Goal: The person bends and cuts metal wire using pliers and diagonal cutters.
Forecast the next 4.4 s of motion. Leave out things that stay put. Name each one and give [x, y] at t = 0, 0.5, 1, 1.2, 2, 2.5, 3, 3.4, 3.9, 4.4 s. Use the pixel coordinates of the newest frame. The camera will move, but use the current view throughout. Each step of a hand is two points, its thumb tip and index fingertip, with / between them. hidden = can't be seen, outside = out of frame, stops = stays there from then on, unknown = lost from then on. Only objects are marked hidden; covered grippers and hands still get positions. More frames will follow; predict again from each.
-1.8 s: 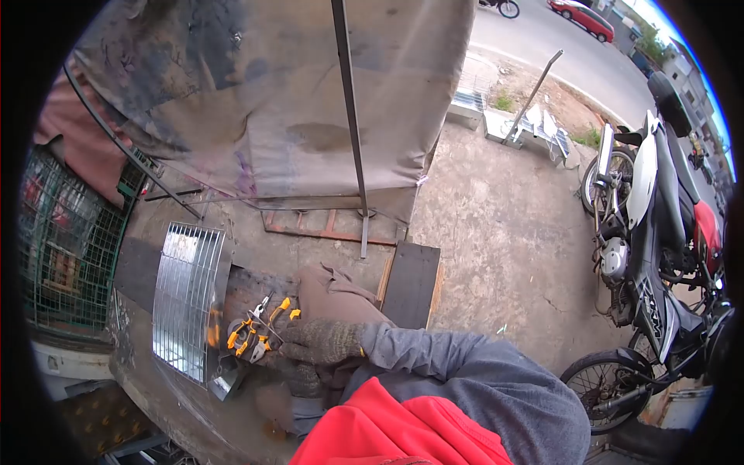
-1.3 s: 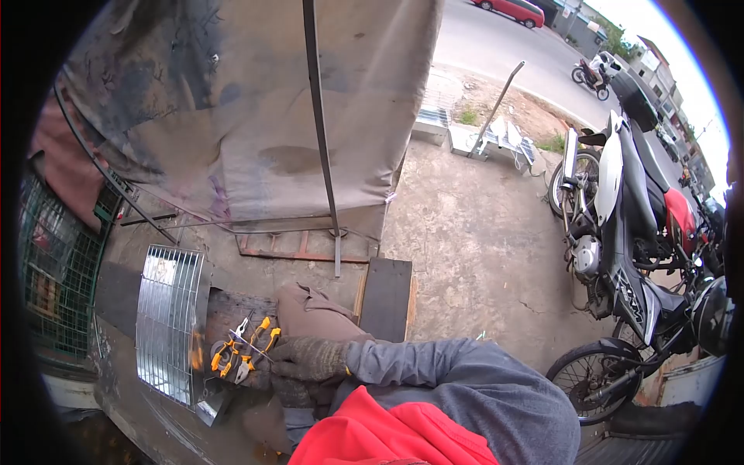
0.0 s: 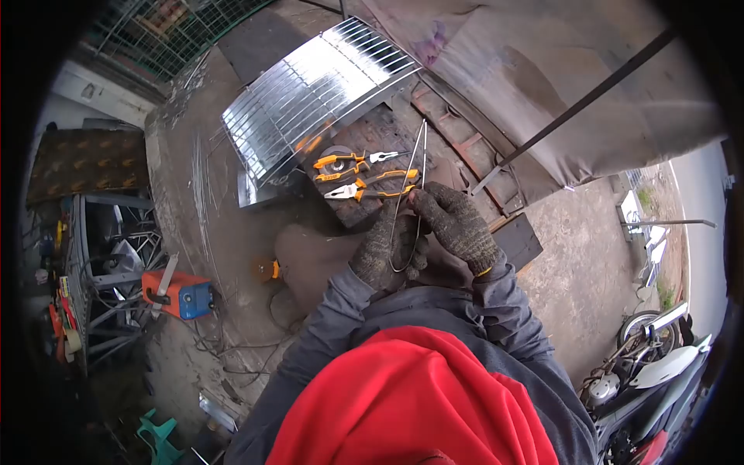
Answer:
bent metal wire loop: [409, 198] [344, 198] [315, 239] [324, 233] [360, 225] [345, 222] [374, 213] [350, 233] [356, 228] [363, 220]
left hand: [379, 203]/[419, 212] [335, 199]/[364, 189] [272, 196]/[299, 202] [301, 191]/[316, 196] [347, 209]/[350, 190] [341, 210]/[351, 190] [335, 214]/[339, 198] [341, 230]/[346, 206] [346, 225]/[353, 206] [351, 227]/[358, 212]
right hand: [415, 205]/[407, 208] [369, 244]/[380, 221] [342, 255]/[338, 260] [357, 225]/[333, 261] [375, 224]/[376, 259] [366, 222]/[351, 257] [384, 215]/[384, 248] [375, 220]/[348, 257] [372, 226]/[365, 262] [376, 223]/[372, 261]

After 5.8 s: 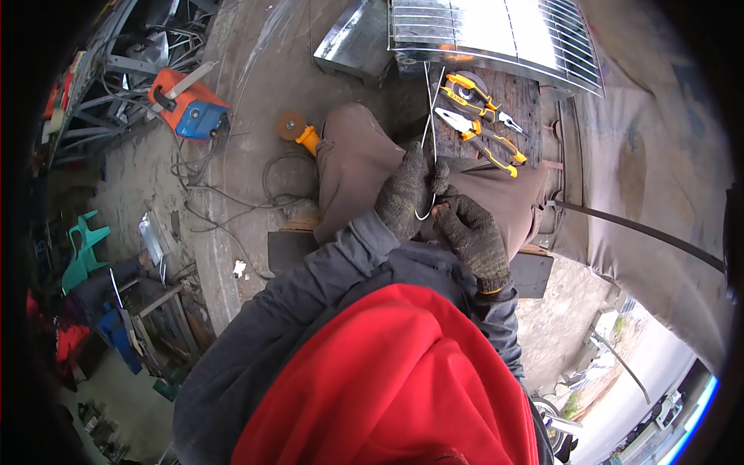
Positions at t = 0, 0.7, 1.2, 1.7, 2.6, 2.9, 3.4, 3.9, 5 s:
bent metal wire loop: [429, 145] [524, 96] [520, 83] [522, 78] [522, 78] [525, 83] [497, 116] [474, 132] [409, 116]
left hand: [415, 151]/[444, 168] [536, 108]/[545, 112] [501, 49]/[539, 83] [511, 55]/[539, 77] [531, 75]/[539, 84] [531, 79]/[541, 89] [484, 107]/[503, 128] [474, 156]/[476, 149] [411, 116]/[438, 142]
right hand: [442, 212]/[437, 213] [512, 207]/[500, 209] [515, 204]/[505, 209] [517, 204]/[506, 209] [518, 206]/[508, 206] [518, 205]/[507, 206] [512, 203]/[503, 204] [498, 156]/[518, 139] [470, 172]/[463, 160]

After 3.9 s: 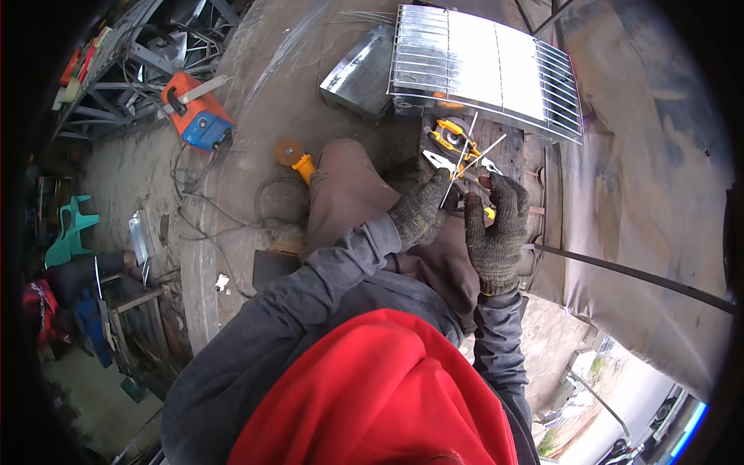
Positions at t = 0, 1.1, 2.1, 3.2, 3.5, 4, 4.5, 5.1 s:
bent metal wire loop: [456, 174] [398, 156] [425, 180] [449, 224] [423, 195] [446, 207] [410, 179] [401, 181]
left hand: [453, 196]/[456, 190] [399, 156]/[421, 181] [432, 187]/[444, 173] [446, 225]/[461, 210] [412, 195]/[432, 184] [427, 214]/[441, 208] [406, 185]/[420, 180] [388, 183]/[408, 192]
right hand: [473, 196]/[493, 181] [447, 209]/[442, 199] [449, 201]/[408, 227] [422, 235]/[448, 212] [455, 217]/[418, 223] [452, 222]/[426, 230] [429, 237]/[428, 224] [470, 203]/[479, 171]

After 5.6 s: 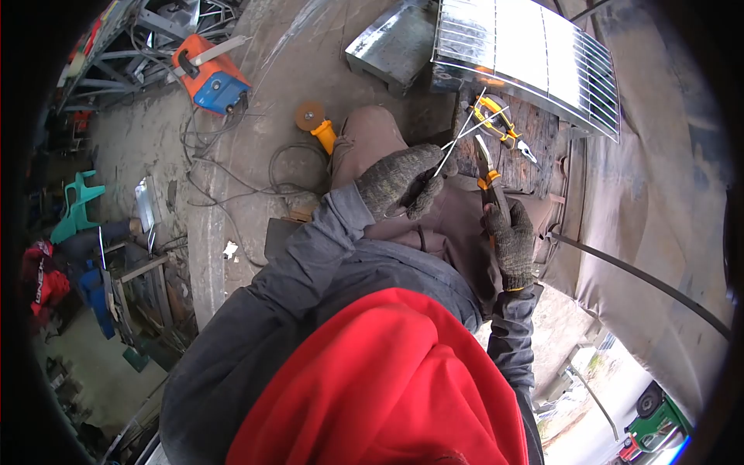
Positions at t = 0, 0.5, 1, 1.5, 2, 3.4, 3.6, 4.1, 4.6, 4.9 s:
bent metal wire loop: [442, 158] [466, 162] [470, 169] [469, 177] [461, 184] [456, 186] stops
large yellow-and-black combination pliers: [489, 183] [496, 204] [498, 210] [490, 219] [478, 228] [471, 229] stops
left hand: [434, 182]/[444, 190] [442, 175]/[458, 189] [444, 183]/[453, 196] [435, 186]/[450, 201] [453, 204]/[460, 196] [438, 205]/[438, 193] [433, 197]/[447, 185] [435, 202]/[442, 188] stops
right hand: [488, 209]/[494, 206] [495, 236]/[500, 228] [494, 244]/[500, 230] [486, 252]/[490, 219] [465, 255]/[468, 237] [456, 259]/[455, 252] stops

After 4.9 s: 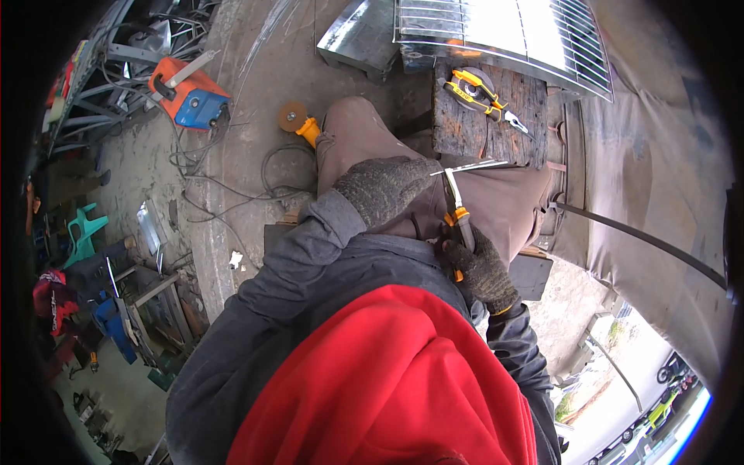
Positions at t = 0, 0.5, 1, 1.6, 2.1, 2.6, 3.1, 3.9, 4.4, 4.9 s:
bent metal wire loop: [438, 173] [439, 170] [436, 172] [438, 170] [439, 173] [434, 174] [420, 165] [423, 167] [411, 144] [452, 180]
large yellow-and-black combination pliers: [458, 215] [460, 208] [453, 211] [454, 211] [456, 212] [450, 213] [438, 203] [442, 206] [458, 206] [513, 205]
left hand: [417, 189]/[426, 176] [408, 189]/[417, 173] [415, 193]/[428, 176] [421, 183]/[429, 173] [419, 195]/[432, 173] [415, 189]/[422, 177] [408, 178]/[409, 168] [406, 181]/[407, 167] [393, 169]/[401, 149] [435, 206]/[446, 180]
right hand: [447, 244]/[445, 238] [449, 233]/[451, 229] [448, 237]/[449, 224] [446, 241]/[447, 221] [447, 239]/[450, 225] [440, 233]/[445, 223] [425, 219]/[435, 213] [431, 221]/[438, 207] [442, 227]/[448, 214] [506, 200]/[491, 193]

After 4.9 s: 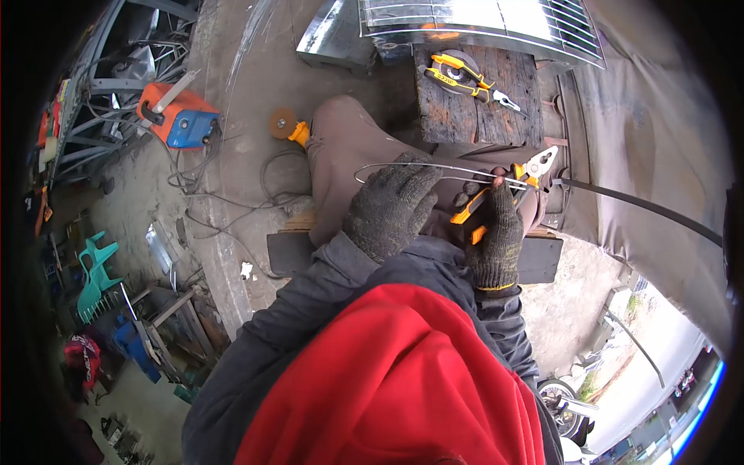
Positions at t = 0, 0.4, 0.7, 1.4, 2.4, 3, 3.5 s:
bent metal wire loop: [442, 171] [450, 183] [461, 174] [458, 162] [438, 154] [485, 189] [499, 200]
large yellow-and-black combination pliers: [509, 189] [518, 175] [520, 163] [511, 176] [487, 179] [497, 215] [507, 230]
left hand: [428, 200]/[435, 171] [423, 204]/[427, 171] [426, 205]/[440, 190] [439, 197]/[446, 170] [433, 189]/[435, 155] [452, 236]/[468, 181] [452, 255]/[479, 202]
right hand: [501, 185]/[486, 179] [504, 183]/[502, 167] [493, 189]/[500, 163] [496, 194]/[491, 183] [473, 202]/[475, 188] [473, 228]/[485, 194] [482, 239]/[495, 200]

